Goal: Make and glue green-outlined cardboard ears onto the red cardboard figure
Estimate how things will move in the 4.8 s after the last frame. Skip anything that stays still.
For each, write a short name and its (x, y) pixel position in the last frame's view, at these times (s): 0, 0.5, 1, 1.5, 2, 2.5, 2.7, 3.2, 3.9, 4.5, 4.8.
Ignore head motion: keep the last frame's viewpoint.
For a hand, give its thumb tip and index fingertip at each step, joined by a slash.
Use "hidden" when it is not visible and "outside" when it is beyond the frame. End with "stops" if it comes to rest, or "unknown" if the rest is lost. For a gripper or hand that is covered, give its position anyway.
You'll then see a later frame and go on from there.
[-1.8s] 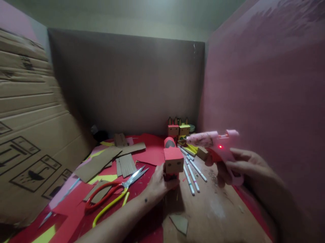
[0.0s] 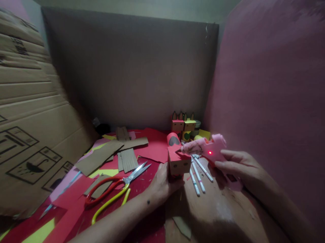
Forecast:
pink hot glue gun: (211, 152) (211, 151) (211, 152) (209, 152) (221, 150) (221, 152) (219, 152) (221, 152) (220, 153) (222, 153) (224, 152)
right hand: (211, 162)/(212, 171) (213, 161)/(210, 169) (211, 163)/(213, 171) (209, 163)/(213, 173) (222, 161)/(219, 166) (222, 162)/(221, 172) (218, 161)/(219, 170) (221, 163)/(225, 174) (221, 165)/(225, 175) (223, 163)/(229, 176) (224, 163)/(232, 176)

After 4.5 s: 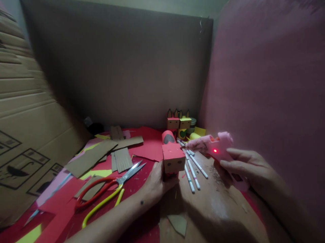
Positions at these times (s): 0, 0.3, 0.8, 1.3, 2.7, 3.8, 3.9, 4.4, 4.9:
pink hot glue gun: (216, 150) (218, 149) (213, 150) (221, 146) (226, 193) stops
cardboard ear piece: (178, 224) (178, 224) (178, 224) (178, 224) (176, 225) (185, 128) (185, 127) (182, 125) (196, 142)
cardboard ear piece: hidden hidden hidden hidden (158, 192) (158, 138) (157, 133) (148, 129) (156, 177)
left hand: (177, 178)/(174, 165) (177, 179)/(174, 165) (178, 178)/(175, 164) (178, 179)/(174, 165) (160, 193)/(159, 186) (157, 135)/(160, 134) (157, 137)/(159, 130) (151, 129)/(151, 131) (158, 178)/(156, 179)
right hand: (216, 160)/(223, 172) (218, 160)/(225, 173) (213, 162)/(220, 174) (221, 159)/(223, 170) (186, 230)/(176, 219) (186, 126)/(187, 121) (186, 124)/(186, 121) (184, 129)/(183, 119) (202, 143)/(202, 134)

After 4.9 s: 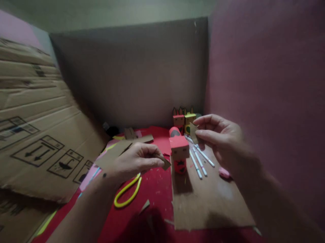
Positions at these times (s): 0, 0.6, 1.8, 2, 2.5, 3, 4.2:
cardboard ear piece: (193, 132) (192, 209) (191, 210) (191, 210) (193, 210) (193, 212) (192, 206)
cardboard ear piece: (165, 163) (180, 209) (175, 196) (176, 193) (182, 209) (180, 214) (182, 210)
left hand: (166, 163)/(164, 164) (183, 207)/(178, 204) (177, 188)/(171, 187) (177, 189)/(171, 187) (182, 201)/(176, 199) (185, 190)/(183, 194) (185, 194)/(178, 201)
right hand: (197, 132)/(197, 125) (194, 199)/(192, 201) (198, 216)/(187, 208) (196, 213)/(186, 208) (198, 213)/(187, 202) (201, 219)/(191, 206) (207, 195)/(205, 184)

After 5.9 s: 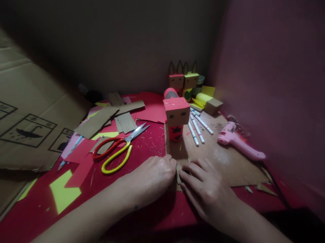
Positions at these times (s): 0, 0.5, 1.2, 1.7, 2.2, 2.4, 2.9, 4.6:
white marker with green tip: (204, 124) (204, 124) (204, 124) (204, 124) (204, 124) (204, 124) hidden outside
left hand: (170, 171)/(170, 176) (159, 150)/(158, 155) (141, 165)/(141, 165) (78, 144)/(75, 139) unknown
right hand: (186, 181)/(181, 182) (186, 182)/(176, 176) (184, 188)/(174, 179) unknown

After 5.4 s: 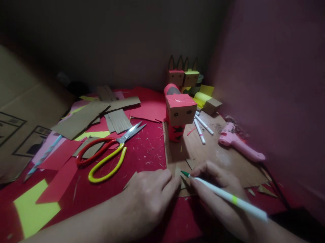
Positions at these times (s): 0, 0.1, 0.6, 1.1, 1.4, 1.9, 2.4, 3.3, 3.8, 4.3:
white marker with green tip: (225, 196) (224, 194) (218, 196) (215, 194) (215, 195) (215, 196) (213, 195) (215, 197) (218, 198) (215, 197)
left hand: (174, 190)/(183, 181) (172, 193)/(184, 180) (174, 191)/(177, 191) (176, 195)/(180, 188) (176, 194)/(180, 189) (175, 194)/(178, 192) (173, 193)/(178, 188) (175, 192)/(179, 190) (176, 192)/(178, 192) (176, 191)/(178, 193)
right hand: (194, 179)/(194, 183) (192, 177)/(192, 183) (188, 178)/(187, 179) (185, 178)/(186, 178) (187, 179)/(186, 180) (185, 182)/(185, 180) (185, 181)/(184, 178) (188, 184)/(185, 181) (191, 184)/(190, 187) (189, 183)/(187, 183)

